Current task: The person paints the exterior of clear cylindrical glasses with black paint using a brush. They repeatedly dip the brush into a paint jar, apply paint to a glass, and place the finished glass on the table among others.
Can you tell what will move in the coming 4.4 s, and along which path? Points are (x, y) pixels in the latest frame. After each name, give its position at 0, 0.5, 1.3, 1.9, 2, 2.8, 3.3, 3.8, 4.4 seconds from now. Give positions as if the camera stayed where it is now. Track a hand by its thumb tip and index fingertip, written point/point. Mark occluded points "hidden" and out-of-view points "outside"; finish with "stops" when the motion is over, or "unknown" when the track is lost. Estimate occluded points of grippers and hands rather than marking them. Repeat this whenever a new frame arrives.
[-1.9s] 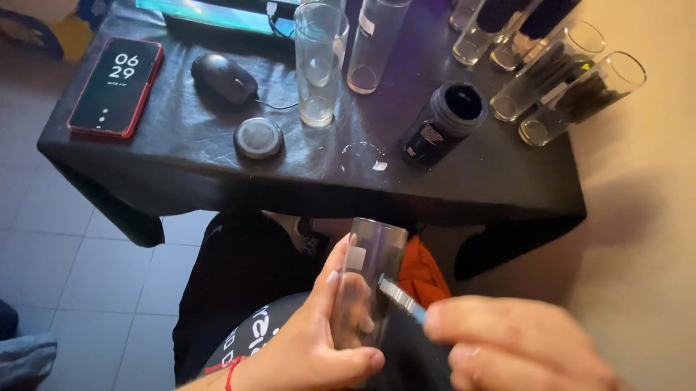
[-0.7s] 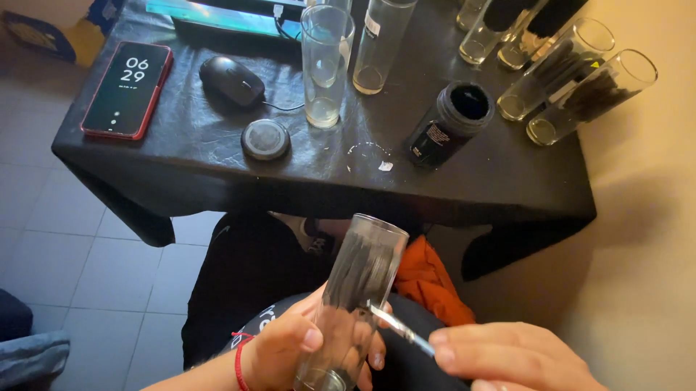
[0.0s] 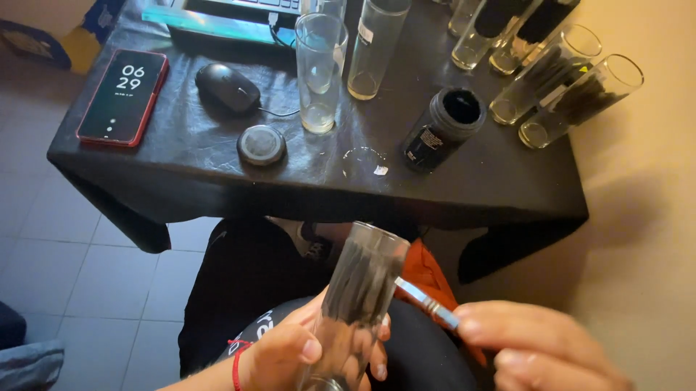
paintbrush with black and blue handle: (446, 318) (489, 332) (504, 288) (452, 353) (472, 313) (471, 306) (439, 327) (430, 365) (425, 349)
tall clear glass with streaky black paint: (355, 308) (354, 309) (353, 310) (354, 306) (357, 309) (362, 310) (363, 308) (359, 307) (366, 300)
left hand: (322, 350)/(382, 280) (323, 348)/(376, 275) (323, 345)/(379, 268) (322, 340)/(379, 272) (327, 342)/(382, 273) (340, 355)/(380, 269) (346, 355)/(375, 256) (350, 355)/(372, 249) (365, 358)/(365, 247)
right hand: outside/(511, 367) outside/(578, 365) (524, 294)/(520, 281) outside/(477, 378) outside/(526, 366) (537, 382)/(541, 356) outside/(499, 372) outside outside

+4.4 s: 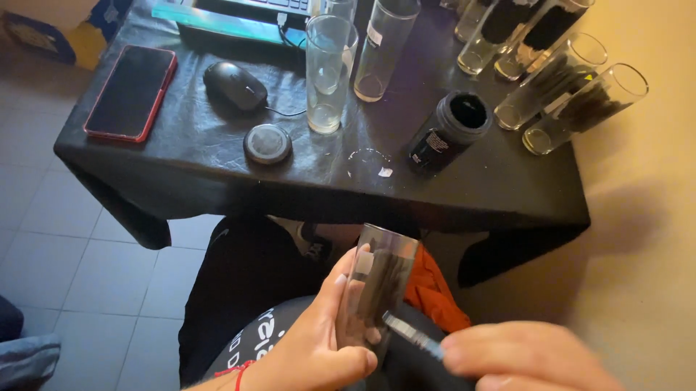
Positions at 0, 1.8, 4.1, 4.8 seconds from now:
paintbrush with black and blue handle: (432, 348) outside (561, 314) (546, 55)
tall clear glass with streaky black paint: (373, 299) (364, 256) (500, 51) (500, 51)
left hand: (372, 356)/(372, 247) (396, 289)/(402, 234) (432, 141)/(439, 91) (384, 73)/(321, 12)
right hand: outside outside (434, 286)/(452, 279) (515, 72)/(520, 69)

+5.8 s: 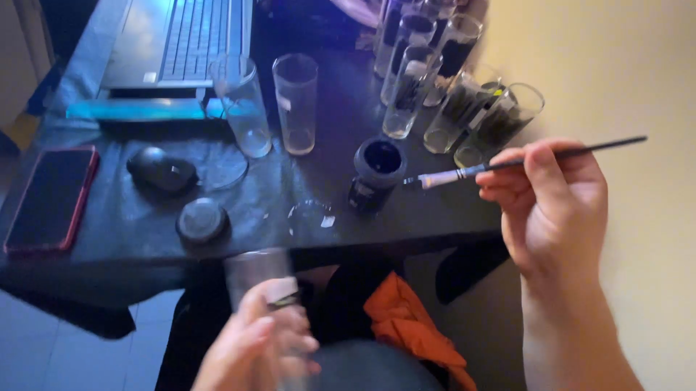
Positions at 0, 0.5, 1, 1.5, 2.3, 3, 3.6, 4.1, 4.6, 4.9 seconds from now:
paintbrush with black and blue handle: (517, 162) outside outside outside outside outside outside outside outside outside
tall clear glass with white sticker: (272, 320) outside outside (297, 390) outside outside outside outside outside outside
left hand: (270, 325)/(284, 285) outside/(317, 332) outside/(317, 359) outside/(315, 340) outside/(308, 354) outside/(315, 364) outside/(326, 359) outside/(333, 366) outside/(319, 356) outside/(316, 336)
right hand: (534, 148)/(529, 152) outside outside outside outside outside outside outside outside outside

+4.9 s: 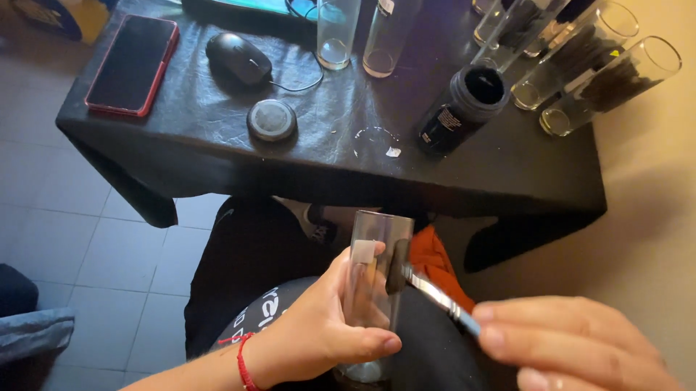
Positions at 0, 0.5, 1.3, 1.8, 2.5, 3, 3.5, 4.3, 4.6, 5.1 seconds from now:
paintbrush with black and blue handle: (468, 321) (457, 300) (443, 304) (446, 301) (408, 339) (441, 326) (482, 300) (467, 302) (494, 305) (456, 302)
left hand: (396, 342)/(385, 250) (401, 341)/(393, 254) (406, 346)/(389, 250) (410, 352)/(382, 238) (411, 348)/(393, 242) (406, 357)/(375, 241) (393, 358)/(395, 251) (377, 360)/(399, 282) (374, 363)/(399, 280) (373, 357)/(394, 280)
right hand: (510, 382)/(486, 346) (505, 382)/(506, 342) (486, 386)/(482, 345) outside/(484, 349) outside/(445, 371) (516, 389)/(500, 363) (553, 387)/(532, 347) (540, 378)/(526, 347) (570, 384)/(538, 345) (528, 377)/(511, 341)

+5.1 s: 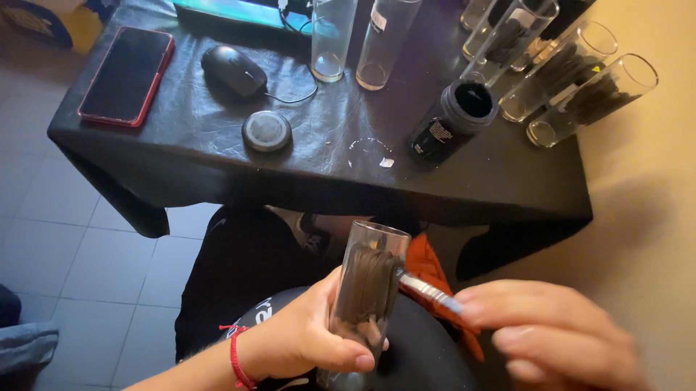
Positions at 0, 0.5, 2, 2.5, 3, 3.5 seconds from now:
paintbrush with black and blue handle: (451, 305) (434, 332) (465, 301) (438, 339) (474, 357) (430, 364)
left hand: (370, 361)/(389, 284) (368, 360)/(388, 284) (362, 359)/(389, 285) (358, 360)/(387, 299) (368, 366)/(385, 289) (381, 382)/(392, 270)
right hand: (521, 377)/(505, 342) (515, 389)/(493, 356) (524, 376)/(527, 354) outside/(495, 374) outside/(490, 383) outside/(452, 372)

